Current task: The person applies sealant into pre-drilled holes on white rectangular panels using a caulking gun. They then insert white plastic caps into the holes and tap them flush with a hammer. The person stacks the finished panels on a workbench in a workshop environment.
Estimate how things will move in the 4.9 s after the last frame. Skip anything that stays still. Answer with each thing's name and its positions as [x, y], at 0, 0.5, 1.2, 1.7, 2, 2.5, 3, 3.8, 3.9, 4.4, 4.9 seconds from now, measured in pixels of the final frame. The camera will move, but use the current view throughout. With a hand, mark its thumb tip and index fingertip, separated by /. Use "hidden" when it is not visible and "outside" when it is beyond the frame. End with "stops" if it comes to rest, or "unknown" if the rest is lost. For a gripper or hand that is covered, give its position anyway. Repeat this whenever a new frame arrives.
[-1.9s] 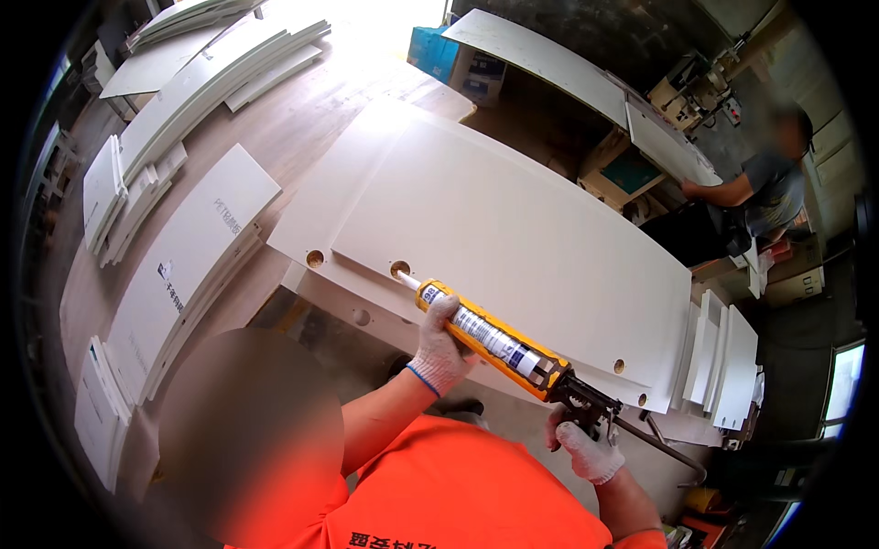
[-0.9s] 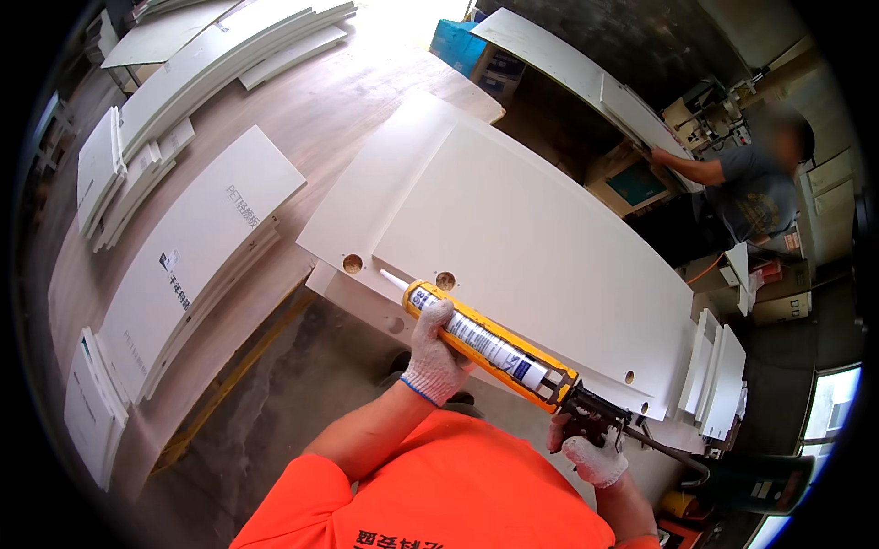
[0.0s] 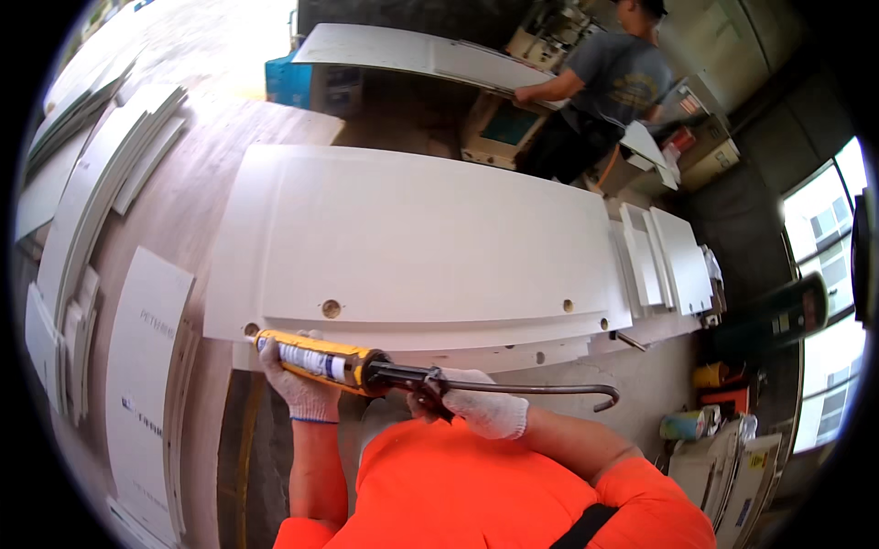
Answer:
yellow caulking gun: [360, 369] [667, 395] [638, 328] stops
white plastic cap: hidden hidden hidden hidden hidden [327, 367] [204, 341] hidden hidden hidden hidden
left hand: [269, 341]/[291, 332] [537, 332]/[544, 327] [559, 348]/[560, 355] [563, 349]/[562, 352] [522, 399]/[526, 395] [336, 370]/[337, 363] [215, 336]/[207, 329] [238, 327]/[228, 311] [241, 329]/[224, 312] [262, 346]/[222, 316] [266, 338]/[228, 314]
right hand: [432, 391]/[406, 395] [673, 464]/[676, 419] [629, 336]/[639, 325] [585, 333]/[581, 329] [598, 320]/[598, 321] [596, 321]/[598, 319] [594, 326]/[598, 316] [592, 329]/[599, 318] [590, 330]/[599, 317] [563, 343]/[593, 318] [563, 343]/[590, 322]

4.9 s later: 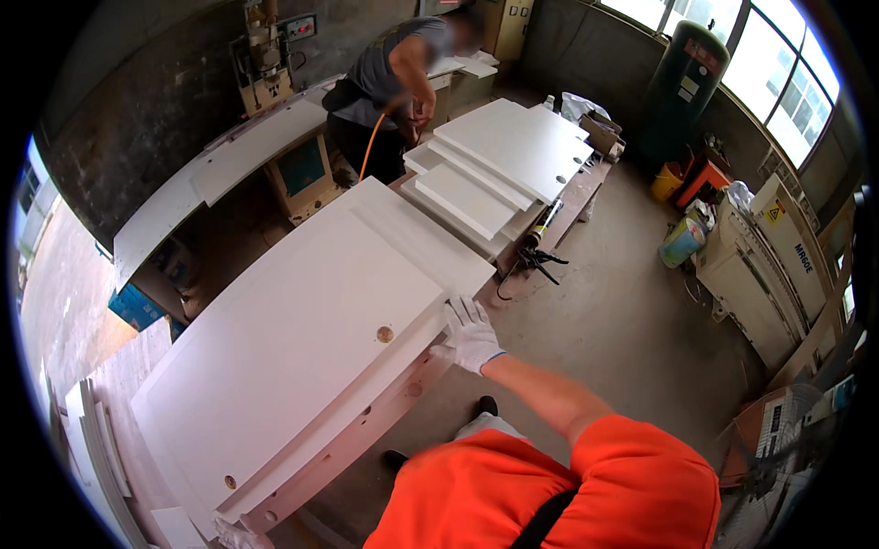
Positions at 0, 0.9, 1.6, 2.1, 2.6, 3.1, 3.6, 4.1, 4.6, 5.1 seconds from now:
handful of white plastic caps: hidden hidden hidden hidden hidden hidden [586, 145] [586, 123] [615, 101] [637, 191]
left hand: [243, 514]/[214, 515] [579, 279]/[573, 286] [655, 187]/[650, 192] [635, 147]/[634, 148] [584, 144]/[574, 145] [593, 152]/[578, 153] [579, 139]/[578, 149] [586, 122]/[584, 124] [619, 102]/[615, 102] [640, 195]/[635, 203]
right hand: [437, 348]/[449, 305] [642, 249]/[639, 253] [688, 298]/[687, 307] [626, 131]/[623, 129] [588, 146]/[578, 140] [591, 149]/[573, 140] [577, 136]/[576, 145] [585, 120]/[582, 123] [617, 100]/[612, 99] [641, 186]/[637, 191]

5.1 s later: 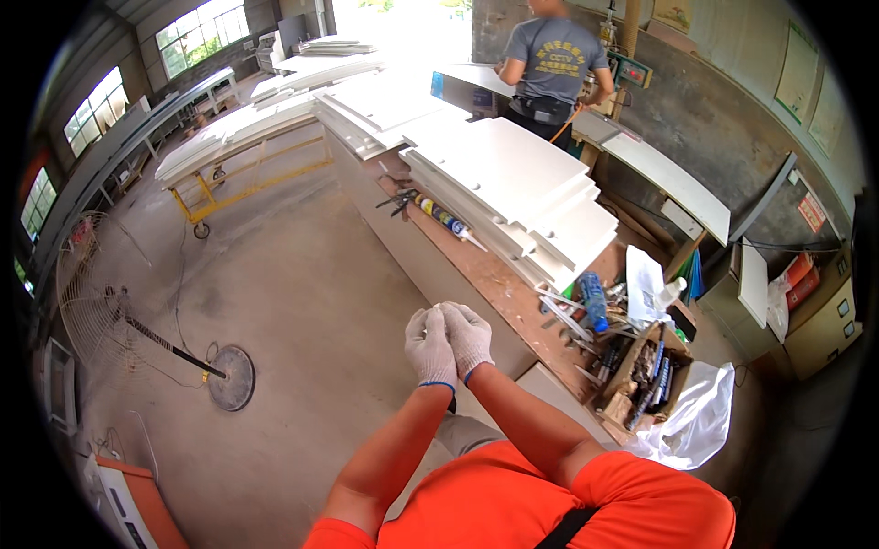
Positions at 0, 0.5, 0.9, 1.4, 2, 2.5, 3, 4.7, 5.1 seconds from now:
handful of white plastic caps: [442, 313] [373, 210] [378, 190] [378, 170] [398, 127] [407, 129] [409, 125] [402, 129] [402, 129]
left hand: [432, 312]/[426, 309] [363, 208]/[365, 209] [373, 186]/[372, 189] [371, 167]/[373, 170] [389, 127]/[395, 126] [396, 131]/[399, 129] [392, 127]/[395, 121] [362, 130]/[373, 134] [359, 137]/[358, 140]
right hand: [444, 308]/[440, 306] [373, 203]/[371, 204] [379, 185]/[378, 186] [377, 165]/[377, 169] [395, 127]/[401, 126] [402, 133]/[408, 128] [400, 127]/[407, 125] [365, 128]/[363, 126] [360, 129]/[359, 129]

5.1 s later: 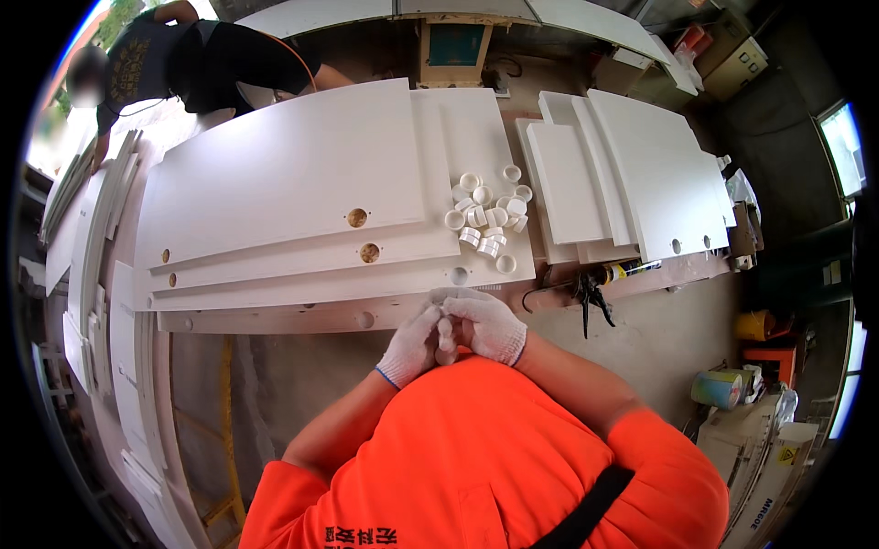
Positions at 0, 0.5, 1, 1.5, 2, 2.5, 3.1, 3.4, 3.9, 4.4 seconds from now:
white plastic cap: [442, 313] [428, 276] [376, 254] [389, 254] [371, 253] stops
white plastic cap: hidden [429, 365] [259, 325] [177, 277] hidden hidden hidden hidden hidden hidden
left hand: [435, 309]/[446, 315] [432, 365]/[435, 349] [260, 325]/[252, 316] [182, 288]/[178, 271] [193, 287]/[177, 272] [192, 288]/[174, 276] [276, 267]/[268, 231] [493, 233]/[497, 181] [499, 168]/[502, 158] [500, 183]/[500, 168]
right hand: [450, 305]/[433, 303] [428, 278]/[424, 271] [379, 248]/[392, 247] [395, 256]/[402, 248] [372, 299]/[377, 262] [538, 249]/[552, 232] [475, 187]/[495, 172] [517, 217]/[524, 199] [550, 300]/[556, 291] [548, 297]/[552, 291]

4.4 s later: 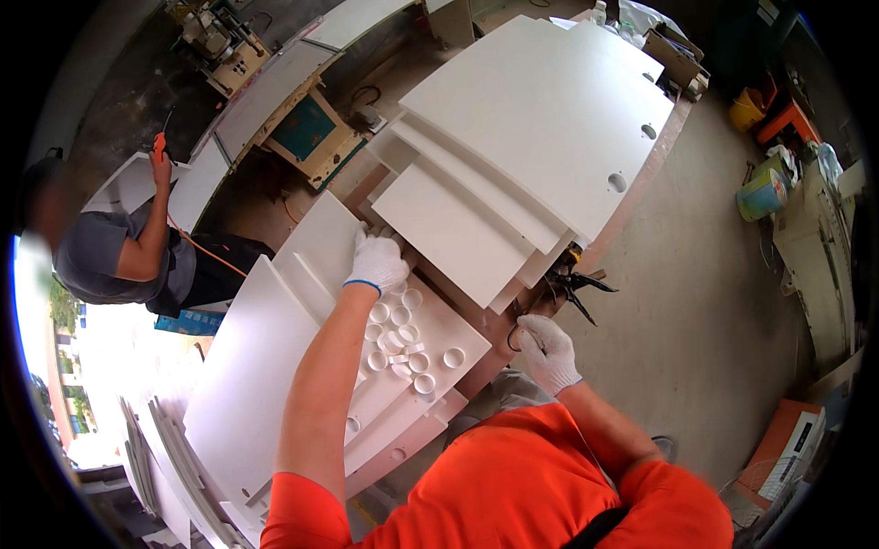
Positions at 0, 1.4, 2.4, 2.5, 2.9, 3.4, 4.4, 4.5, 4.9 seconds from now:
yellow caulking gun: [567, 259] [567, 259] [685, 329] [712, 375] [479, 492] [472, 452] [303, 467] [295, 467] [289, 477]
left hand: [408, 262]/[399, 243] [397, 311]/[398, 304] [438, 453]/[437, 447] [450, 476]/[450, 477] [406, 475]/[392, 472] [392, 450]/[370, 444] [259, 492]/[240, 493] [257, 493]/[237, 494] [251, 500]/[235, 503]
right hand: [523, 336]/[525, 323] [511, 338]/[513, 314] [663, 406]/[682, 380] [692, 469]/[709, 438] outside [456, 547]/[463, 534] [307, 518]/[312, 513] [292, 521]/[300, 517] outside/[270, 529]

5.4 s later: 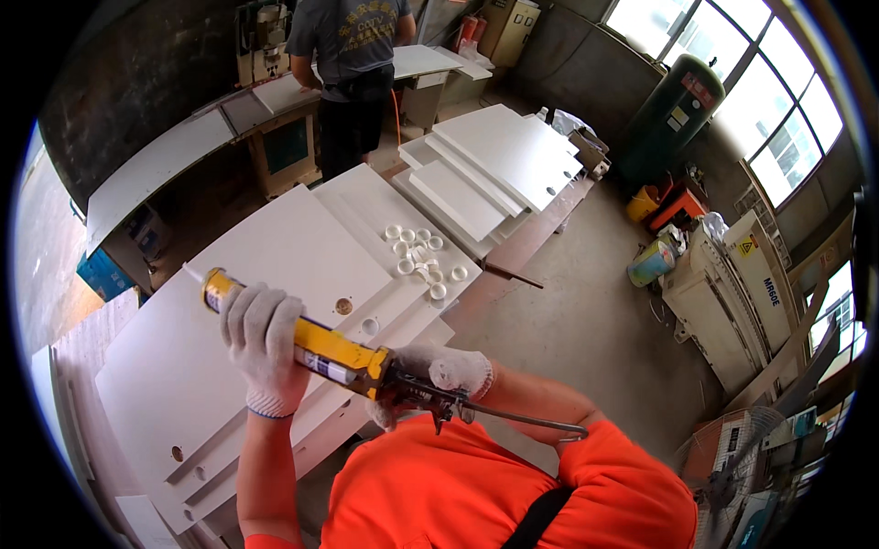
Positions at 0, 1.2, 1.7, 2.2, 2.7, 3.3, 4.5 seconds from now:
yellow caulking gun: [357, 368] [508, 249] stops
white panel with two holes: [227, 336] [227, 336] [227, 336] [234, 328] [249, 350] stops
white plastic cap: hidden hidden hidden hidden hidden [450, 286] [362, 340]
left hand: [295, 317]/[292, 299] [195, 479]/[167, 475] [213, 495]/[187, 484] [190, 475]/[184, 467] [202, 493]/[199, 492] [294, 374]/[293, 367] [237, 427]/[233, 420]
right hand: [431, 371]/[358, 386] [383, 328]/[369, 307] [383, 354]/[373, 328] [358, 313]/[358, 309] [375, 338]/[379, 336] [447, 282]/[447, 277] [389, 370]/[375, 348]

